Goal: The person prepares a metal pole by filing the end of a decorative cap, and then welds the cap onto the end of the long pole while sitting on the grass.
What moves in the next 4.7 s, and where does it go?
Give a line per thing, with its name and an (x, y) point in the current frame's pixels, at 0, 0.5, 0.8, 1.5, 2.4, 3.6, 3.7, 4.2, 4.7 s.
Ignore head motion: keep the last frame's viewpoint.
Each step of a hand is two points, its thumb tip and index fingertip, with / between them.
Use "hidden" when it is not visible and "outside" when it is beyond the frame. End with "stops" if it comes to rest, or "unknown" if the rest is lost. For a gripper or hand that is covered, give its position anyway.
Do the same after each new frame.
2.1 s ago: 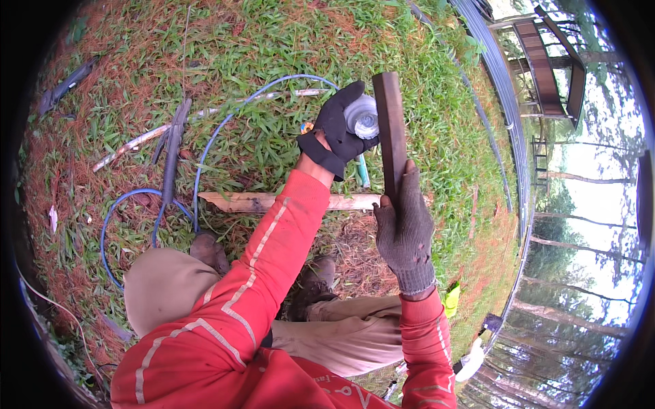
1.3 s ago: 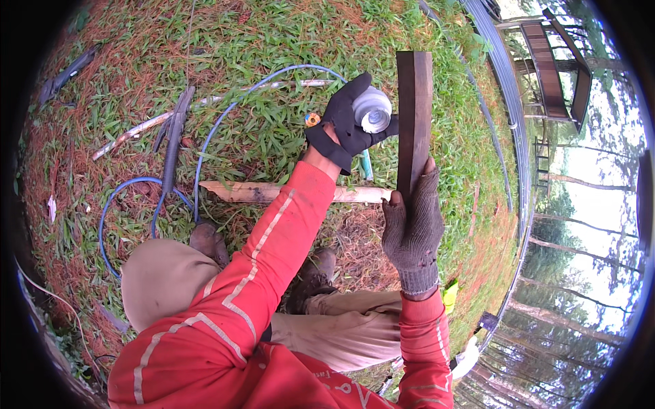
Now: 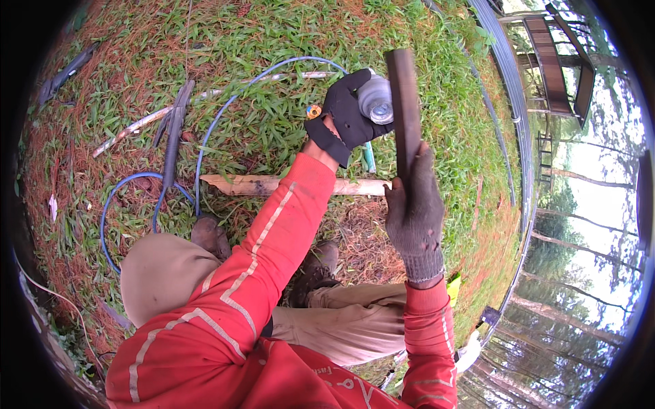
dark wooden stick: (406, 123) (425, 119) (425, 120) (414, 116) (428, 118) (440, 158) (449, 167) (443, 166) (442, 167)
black metal pole with silver decorative cap: (377, 101) (381, 108) (380, 103) (381, 108) (386, 104) (293, 196) (303, 199) (298, 200) (296, 200)
left hand: (365, 71)/(386, 75) (373, 73)/(383, 78) (364, 72)/(381, 81) (374, 74)/(389, 79) (368, 74)/(387, 78) (324, 112)/(317, 106) (328, 118)/(321, 111) (325, 122)/(315, 112) (329, 126)/(317, 116)
right hand: (403, 184)/(433, 146) (404, 185)/(434, 150) (408, 186)/(439, 149) (404, 182)/(433, 146) (406, 185)/(436, 150) (425, 191)/(450, 159) (430, 192)/(454, 161) (428, 187)/(450, 157) (428, 186)/(449, 156)

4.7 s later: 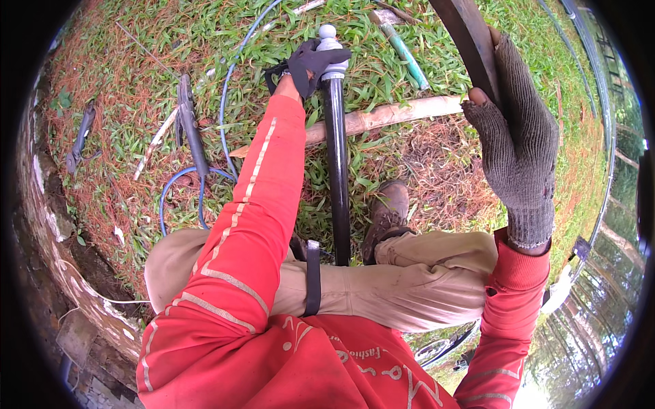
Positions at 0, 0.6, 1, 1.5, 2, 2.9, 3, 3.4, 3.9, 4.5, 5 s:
dark wooden stick: (478, 51) (483, 62) (520, 69) (491, 155) (473, 161) (460, 172) stops
black metal pole with silver decorative cap: (337, 145) (338, 148) (337, 148) (337, 135) (337, 135) (337, 135) (337, 135) (337, 135) (336, 142) (334, 134) (327, 135)
blue ground cable: (230, 71) (230, 71) (230, 71) (230, 71) outside (267, 185) (245, 200) (166, 180) (170, 182) (171, 177) (196, 183)
left hand: (348, 52)/(334, 47) (349, 58)/(342, 53) (337, 50)/(340, 50) (319, 28)/(287, 16) outside (228, 187)/(238, 174) (236, 201)/(247, 175) (291, 161)/(290, 145) (290, 151)/(290, 146) (312, 136)/(315, 123) (291, 142)/(291, 113)
right hand: (477, 93)/(494, 40) (480, 91)/(495, 42) (514, 88)/(526, 57) (478, 171)/(490, 164) (463, 169)/(474, 163) (303, 142)/(300, 156) (284, 160)/(286, 175) (264, 199)/(278, 199) (335, 187)/(352, 177) (335, 203)/(349, 187) (332, 197)/(342, 179)

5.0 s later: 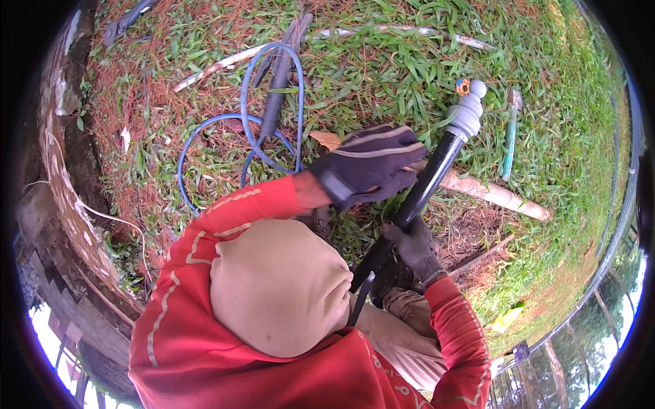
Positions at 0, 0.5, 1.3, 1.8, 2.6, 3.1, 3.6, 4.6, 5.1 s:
black metal pole with silver decorative cap: (427, 184) (423, 198) stops
welding electrode holder: (281, 74) (281, 74) (43, 119) hidden hidden (494, 371) (480, 367) (466, 328) (464, 322)
left hand: (399, 177)/(417, 149) (262, 118)/(255, 111) (105, 138)/(98, 131) unknown
right hand: (384, 229)/(397, 214) (397, 223)/(411, 235) (510, 203)/(498, 196) unknown

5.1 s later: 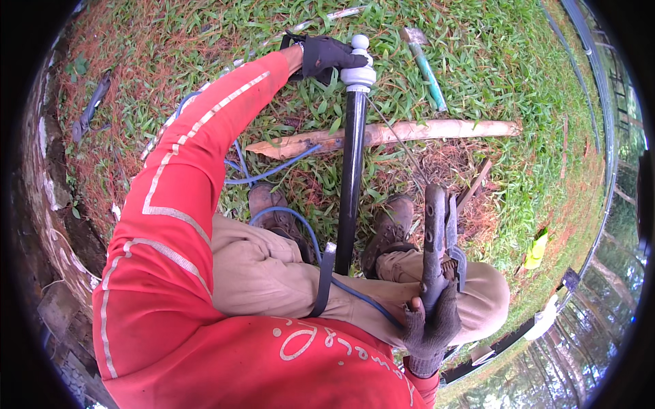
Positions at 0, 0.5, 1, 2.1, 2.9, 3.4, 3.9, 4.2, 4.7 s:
welding electrode holder: (437, 251) (435, 249) (430, 249) (429, 248) (431, 249) (441, 242) (379, 265) (445, 250) (435, 251)
right hand: (414, 300)/(448, 277) (415, 299)/(447, 276) (411, 302)/(443, 277) (412, 301)/(445, 276) (410, 302)/(446, 277) (417, 299)/(447, 271) (394, 309)/(424, 279) (413, 304)/(450, 281) (415, 300)/(448, 276)

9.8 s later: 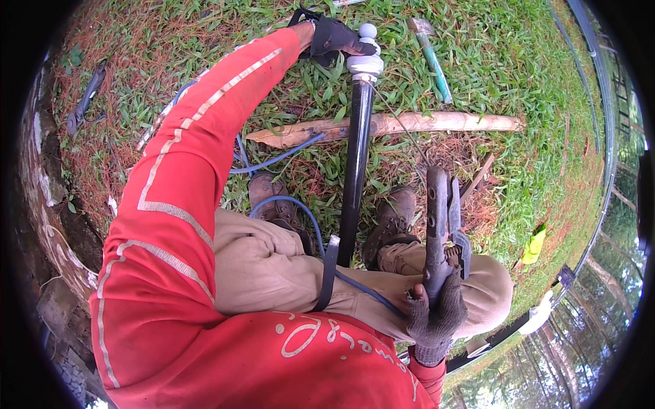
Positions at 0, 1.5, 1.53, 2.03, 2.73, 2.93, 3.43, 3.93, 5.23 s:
welding electrode holder: (439, 235) (442, 233) (443, 234) (425, 236) (423, 231) (421, 231) (414, 233) (404, 233) (407, 221)
left hand: (375, 44)/(361, 57) (375, 43)/(364, 54) (378, 45)/(366, 54) (372, 57)/(361, 55) (378, 55)/(364, 51) (379, 54)/(364, 50) (366, 40)/(347, 42) (137, 134)/(121, 132) (200, 258)/(191, 267)
right hand: (418, 288)/(450, 266) (416, 287)/(451, 265) (417, 287)/(452, 266) (407, 286)/(442, 265) (403, 282)/(440, 261) (402, 281)/(440, 259) (401, 282)/(434, 257) (399, 286)/(427, 257) (402, 289)/(426, 259)

